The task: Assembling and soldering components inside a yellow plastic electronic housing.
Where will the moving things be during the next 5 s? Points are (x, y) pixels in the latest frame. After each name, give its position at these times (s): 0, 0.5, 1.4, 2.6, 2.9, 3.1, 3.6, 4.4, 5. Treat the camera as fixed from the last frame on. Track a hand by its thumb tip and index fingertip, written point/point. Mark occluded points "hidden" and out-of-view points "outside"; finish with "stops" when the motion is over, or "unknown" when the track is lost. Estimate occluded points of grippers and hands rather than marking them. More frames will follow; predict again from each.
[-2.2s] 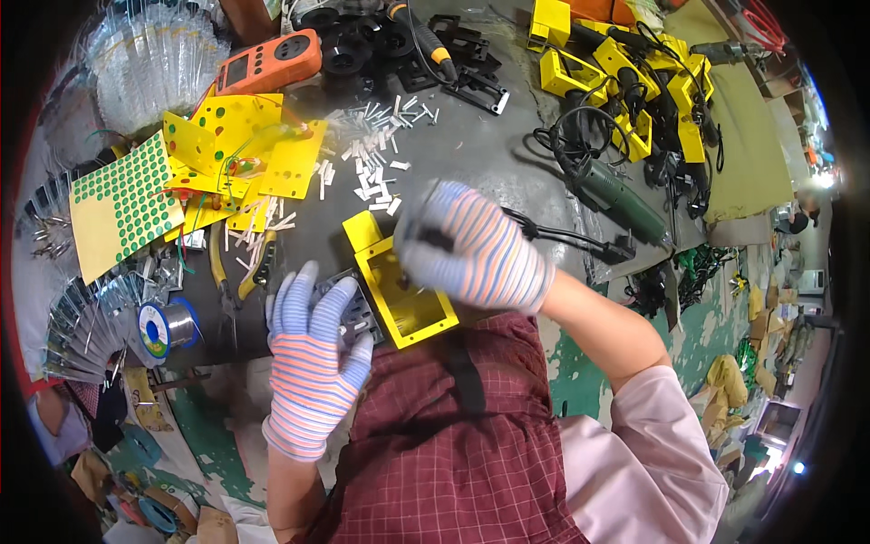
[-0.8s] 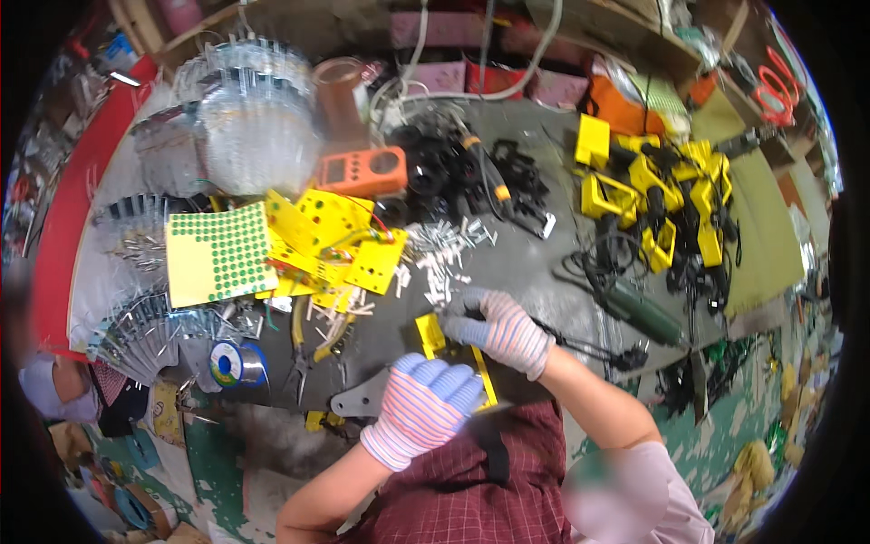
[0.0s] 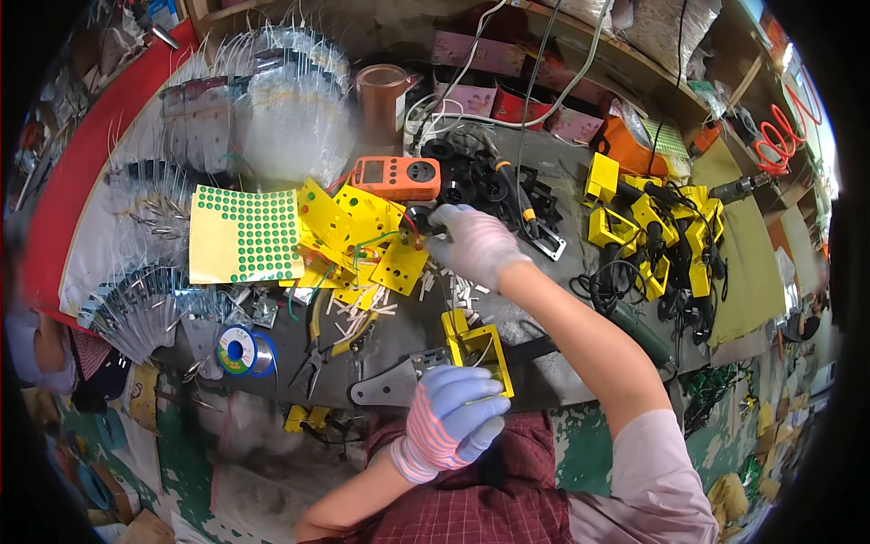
yellow cover plate with red and green wires: (401, 262) (414, 249) (394, 365) (391, 362) (387, 362) (385, 362) (386, 360) (387, 361) (412, 379)
left hand: (504, 419)/(504, 402) (416, 382)/(378, 349) (448, 385)/(440, 373) (452, 383)/(447, 370) (439, 385)/(438, 355) (433, 384)/(435, 368) (414, 383)/(415, 366) (406, 384)/(406, 359) (399, 380)/(401, 363)
right hand: (430, 240)/(439, 220) (431, 215)/(429, 220) (469, 368)/(467, 363) (482, 387)/(489, 369) (526, 461)/(522, 435) (456, 387)/(458, 364) (433, 374)/(430, 373) (428, 383)/(428, 374) (436, 370)/(436, 367)

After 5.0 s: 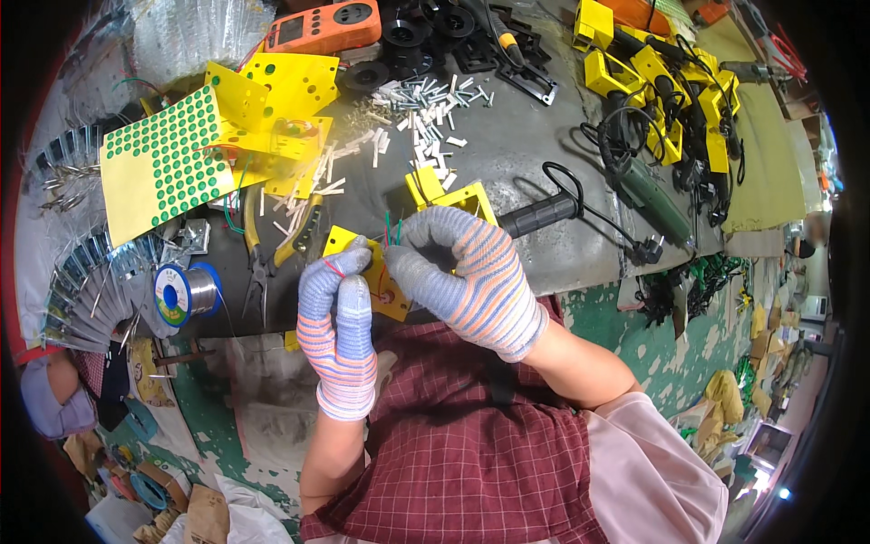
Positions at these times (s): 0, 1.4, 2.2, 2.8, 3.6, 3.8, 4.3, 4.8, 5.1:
yellow cover plate with red and green wires: (374, 276) (393, 288) (374, 283) (396, 287) (366, 258) (375, 250) (363, 251) (371, 236) (379, 234)
left hand: (356, 281)/(356, 256) (403, 263)/(382, 230) (391, 290)/(394, 266) (378, 264)/(377, 250) (425, 298)/(432, 273) (429, 277)/(421, 253) (415, 261)/(413, 248) (425, 270)/(430, 245) (436, 264)/(442, 238)
right hand: (398, 260)/(401, 255) (431, 323)/(420, 303) (455, 307)/(442, 297) (440, 258)/(434, 237) (447, 311)/(449, 283) (455, 279)/(456, 260) (457, 264)/(448, 240) (464, 257)/(457, 246) (468, 254)/(460, 243)

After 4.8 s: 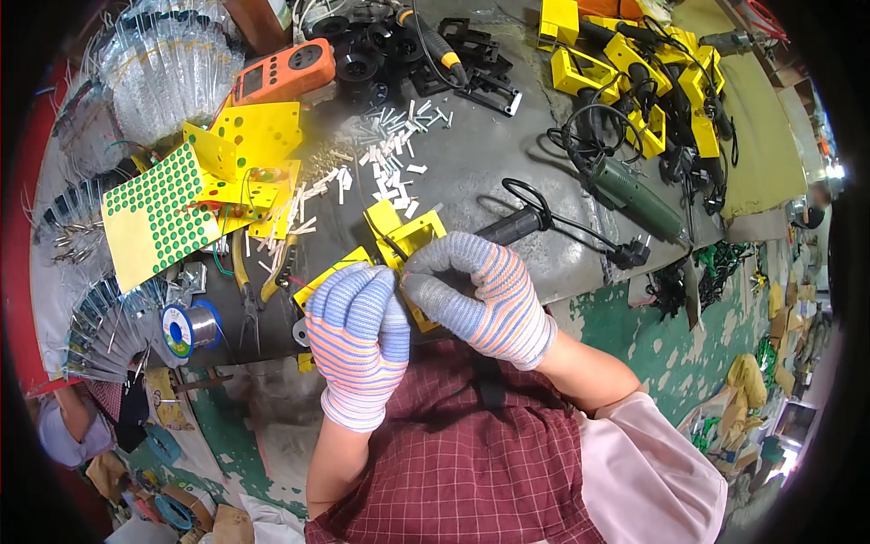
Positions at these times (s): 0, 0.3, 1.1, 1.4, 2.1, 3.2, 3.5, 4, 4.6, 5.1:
yellow cover plate with red and green wires: (333, 273) (339, 271) (356, 261) (357, 293) (314, 292) (313, 294) (317, 303) stops
left hand: (390, 298)/(389, 276) (398, 292)/(398, 269) (404, 290)/(395, 278) (360, 276)/(356, 264) (413, 282)/(408, 267) (423, 289)/(415, 277) (433, 290)/(423, 271) (430, 287)/(420, 276) (427, 290)/(415, 283) (425, 290)/(420, 284)
right hand: (417, 287)/(412, 276) (419, 284)/(415, 273) (433, 273)/(416, 256) (476, 273)/(464, 255) (421, 278)/(436, 253) (456, 276)/(442, 258) (453, 283)/(458, 258) (463, 263)/(460, 240) (452, 287)/(456, 291) (448, 287)/(455, 284)

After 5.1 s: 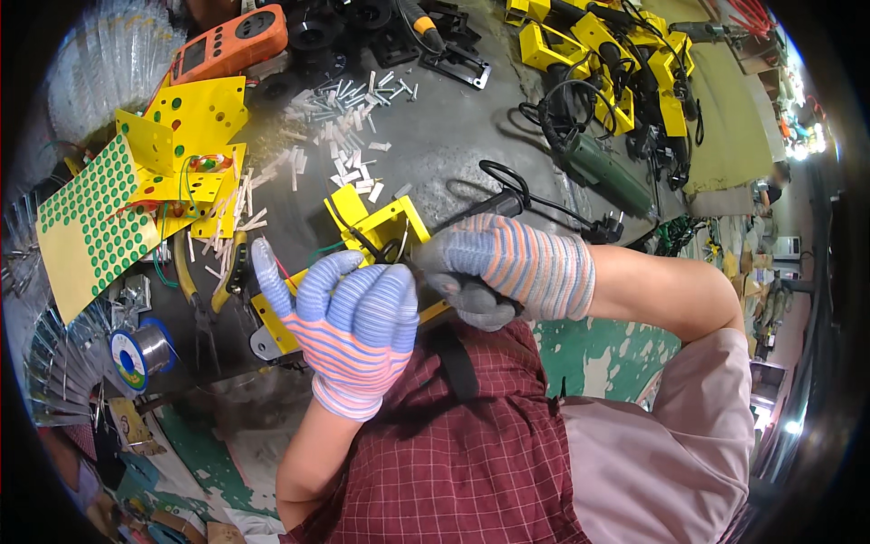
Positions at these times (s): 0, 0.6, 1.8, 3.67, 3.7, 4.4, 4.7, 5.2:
yellow cover plate with red and green wires: (279, 316) (297, 291) (281, 314) (280, 316) (280, 317) (278, 313) (274, 314) (306, 295)
small white insulating sleeve: hidden hidden hidden (415, 278) (415, 279) (407, 280) (411, 290) (417, 306)
left hand: (400, 284)/(396, 278) (396, 292)/(403, 282) (411, 287)/(401, 281) (413, 291)/(392, 290) (413, 291)/(392, 290) (402, 298)/(386, 301) (414, 310)/(399, 292) (395, 312)/(389, 297)
right hand: (430, 279)/(435, 274) (425, 287)/(425, 270) (343, 119)/(322, 102) (440, 278)/(426, 272) (438, 276)/(425, 273) (435, 291)/(420, 265) (432, 310)/(422, 284) (468, 260)/(472, 249)

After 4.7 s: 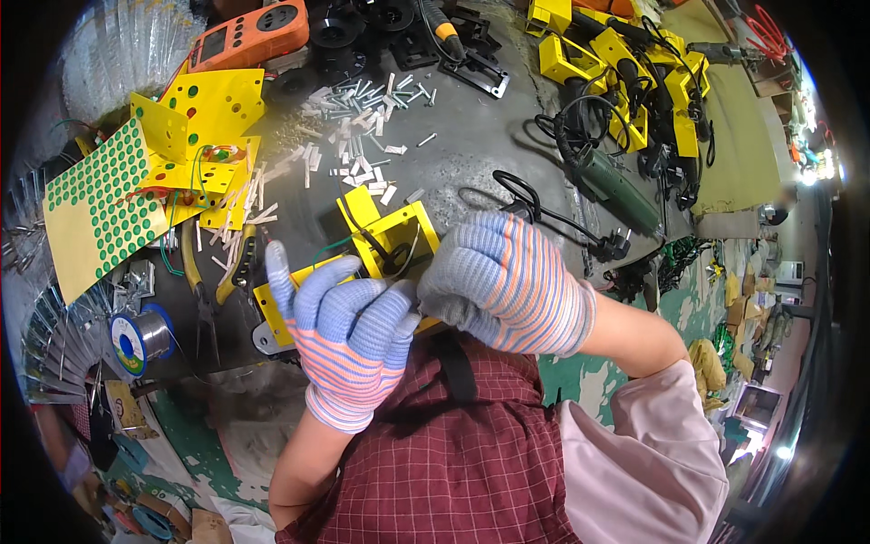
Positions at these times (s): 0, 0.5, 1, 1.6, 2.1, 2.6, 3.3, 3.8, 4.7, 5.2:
yellow cover plate with red and green wires: (279, 310) (312, 291) (309, 289) (330, 303) stops
black power cord with plug: (538, 209) (538, 209) (544, 207) (558, 208) (552, 205) (557, 199) (554, 197) (559, 203) (549, 199) (559, 200)
small white insulating sleeve: hidden hidden hidden hidden hidden hidden hidden hidden (295, 206) (312, 234)
left hand: (419, 315)/(404, 296) (399, 315)/(394, 300) (403, 320)/(390, 301) (345, 158)/(347, 142) (271, 186)/(272, 170) (275, 204)/(285, 199) (356, 132)/(339, 116) (331, 126)/(338, 99) (286, 224)/(275, 208) (297, 246)/(277, 229)
right hand: (437, 316)/(429, 290) (475, 269)/(480, 259) (329, 205)/(342, 196) (362, 235)/(341, 218) (365, 191)/(357, 182) (370, 223)/(363, 223) (439, 232)/(432, 223) (444, 228)/(421, 209) (400, 243)/(396, 231) (405, 250)/(402, 249)

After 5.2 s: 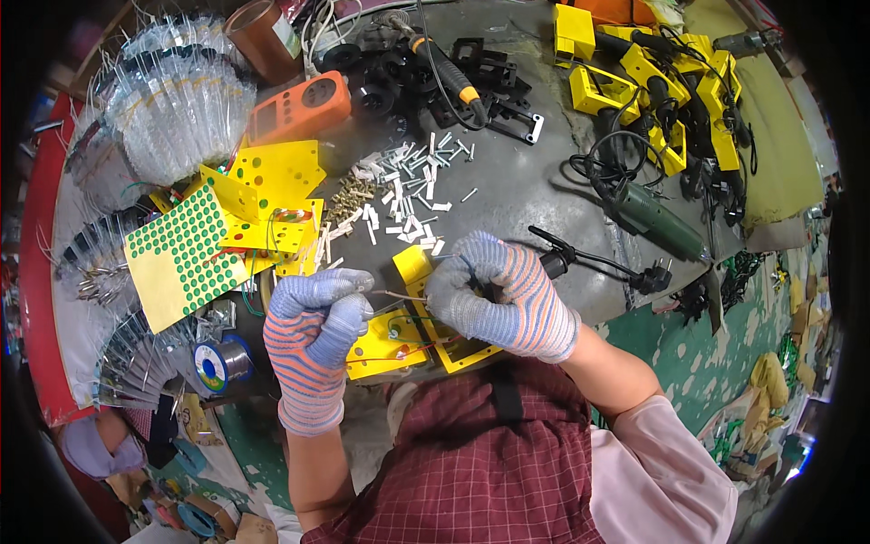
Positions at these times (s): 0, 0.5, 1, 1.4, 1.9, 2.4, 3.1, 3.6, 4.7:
black power cord with plug: (575, 254) (573, 256) (574, 256) (576, 256) (582, 257) (580, 258) (604, 269) (462, 301) (572, 264)
small white insulating sleeve: (368, 291) (377, 297) (383, 301) (401, 297) (437, 271) hidden hidden hidden hidden
left hand: (356, 301)/(340, 287) (374, 315)/(351, 304) (380, 318)/(358, 311) (380, 309)/(385, 307) (396, 261)/(401, 248) (384, 253)/(388, 255) (308, 339)/(299, 326) (404, 343)/(409, 301) (423, 308)/(423, 296)
right hand: (441, 306)/(442, 303) (440, 313)/(446, 310) (442, 311)/(446, 305) (441, 297)/(430, 277) (458, 280)/(442, 262) (439, 276)/(442, 277) (481, 213)/(468, 222) (488, 325)/(471, 309) (446, 302)/(449, 292)

